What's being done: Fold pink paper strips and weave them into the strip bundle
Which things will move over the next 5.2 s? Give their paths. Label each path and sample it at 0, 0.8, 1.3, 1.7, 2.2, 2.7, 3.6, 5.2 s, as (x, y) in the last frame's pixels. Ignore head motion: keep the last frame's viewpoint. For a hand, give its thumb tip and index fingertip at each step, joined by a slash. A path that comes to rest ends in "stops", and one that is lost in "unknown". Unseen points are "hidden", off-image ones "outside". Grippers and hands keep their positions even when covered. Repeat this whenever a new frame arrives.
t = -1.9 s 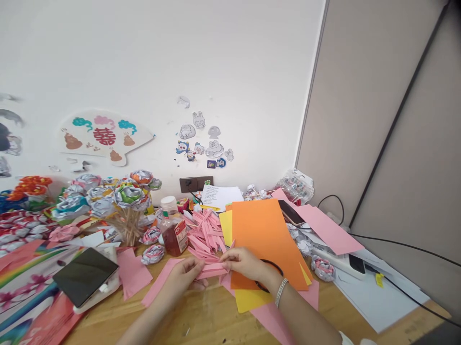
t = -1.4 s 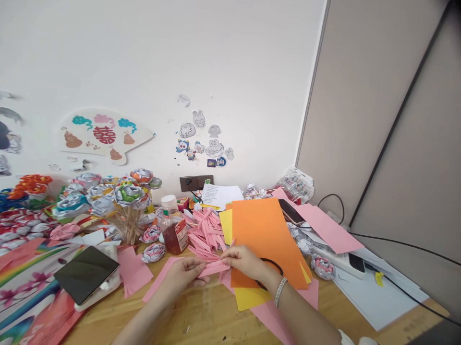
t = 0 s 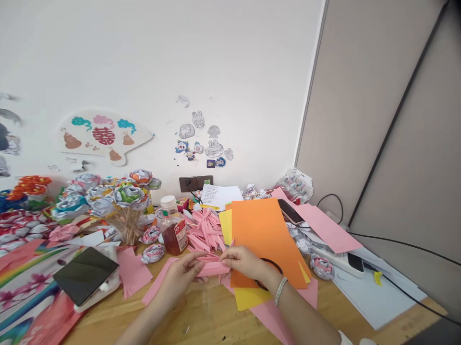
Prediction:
narrow folded pink paper strip: (212, 268) (212, 267) (215, 271) (213, 266) (213, 262) (216, 258) hidden hidden
left hand: (210, 262)/(212, 255) (212, 267)/(210, 268) (213, 264)/(210, 269) (214, 265)/(211, 263) (207, 258)/(203, 253) (208, 259)/(204, 252) (221, 277)/(215, 290) unknown
right hand: (222, 264)/(218, 266) (217, 267)/(212, 265) (217, 263)/(217, 269) (216, 266)/(216, 262) (223, 259)/(221, 256) (226, 250)/(226, 246) (217, 278)/(209, 268) (263, 205)/(264, 199)

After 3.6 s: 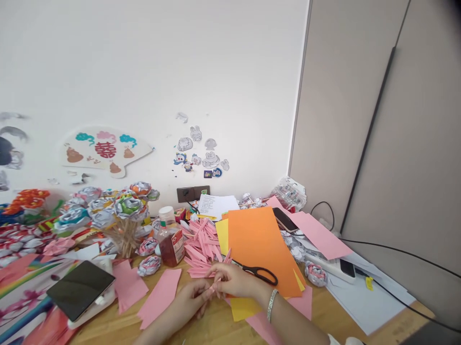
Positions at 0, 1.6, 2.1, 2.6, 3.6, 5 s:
wide pink paper strip: (161, 296) hidden hidden (192, 274) (214, 306) (204, 298)
right hand: (214, 288)/(206, 278) (258, 213)/(260, 207) (213, 237)/(210, 240) (193, 269)/(199, 278) (214, 273)/(219, 281) (215, 276)/(216, 274)

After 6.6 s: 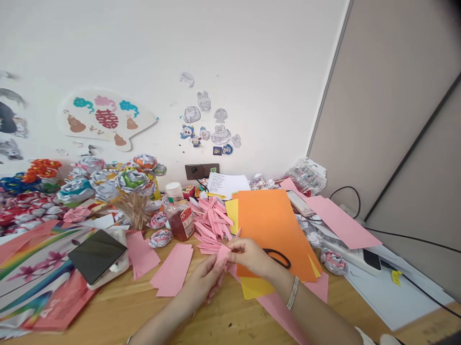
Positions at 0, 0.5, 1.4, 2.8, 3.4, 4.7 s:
wide pink paper strip: (220, 264) (219, 269) (217, 275) (220, 272) (224, 255) (229, 255)
left hand: (228, 259)/(224, 272) (229, 259)/(225, 273) (228, 261)/(227, 273) (231, 260)/(230, 281) (225, 264)/(223, 272) (228, 267)/(222, 273)
right hand: (225, 257)/(225, 260) (224, 257)/(226, 262) (224, 257)/(226, 262) (225, 252)/(228, 259) (235, 238)/(239, 247) (241, 233)/(245, 249)

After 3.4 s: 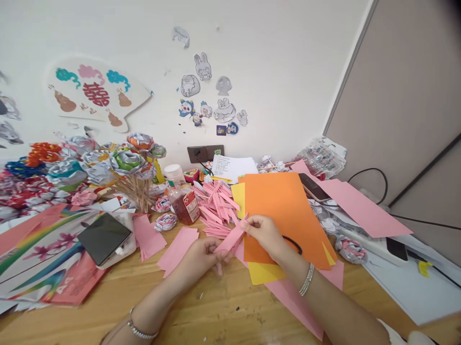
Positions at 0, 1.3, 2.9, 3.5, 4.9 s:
wide pink paper strip: (230, 241) (234, 241) (228, 270) (226, 242) (223, 261)
left hand: (231, 250)/(229, 257) (233, 254)/(228, 259) (228, 244)/(240, 259) (231, 247)/(223, 246) (229, 242)/(231, 251)
right hand: (241, 224)/(246, 232) (247, 219)/(252, 235) (231, 247)/(238, 256) (236, 232)/(231, 250) (230, 242)/(244, 249)

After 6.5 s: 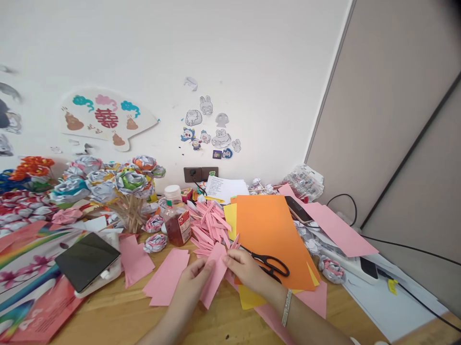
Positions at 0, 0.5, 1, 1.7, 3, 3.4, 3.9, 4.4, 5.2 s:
wide pink paper strip: (214, 275) (225, 296) (233, 297) (236, 298) (233, 296) (235, 299) (234, 301) (230, 300) (227, 295)
left hand: (219, 260)/(220, 267) (222, 255)/(232, 269) (222, 258)/(230, 271) (226, 263)/(232, 272) (223, 260)/(231, 272) (226, 266)/(224, 277) (226, 266)/(223, 278) (226, 267)/(222, 278) (222, 261)/(216, 277)
right hand: (224, 258)/(234, 268) (226, 272)/(241, 272) (227, 271)/(241, 272) (227, 272)/(242, 272) (225, 266)/(238, 272) stops

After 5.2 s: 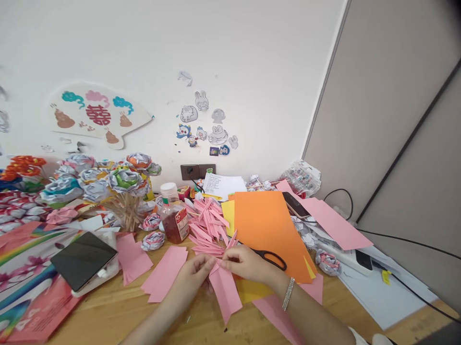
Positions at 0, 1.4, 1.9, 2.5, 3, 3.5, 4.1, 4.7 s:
left hand: (220, 257)/(213, 273) (217, 257)/(216, 266) (221, 264)/(219, 271) (220, 265)/(224, 263) (220, 261)/(216, 270) (221, 261)/(220, 271) (219, 259)/(212, 275) (220, 260)/(215, 276)
right hand: (221, 264)/(231, 273) (221, 263)/(215, 260) (222, 257)/(229, 266) (219, 258)/(220, 266) (220, 256)/(221, 264) (220, 257)/(221, 261) (222, 259)/(222, 266) (220, 262)/(228, 268)

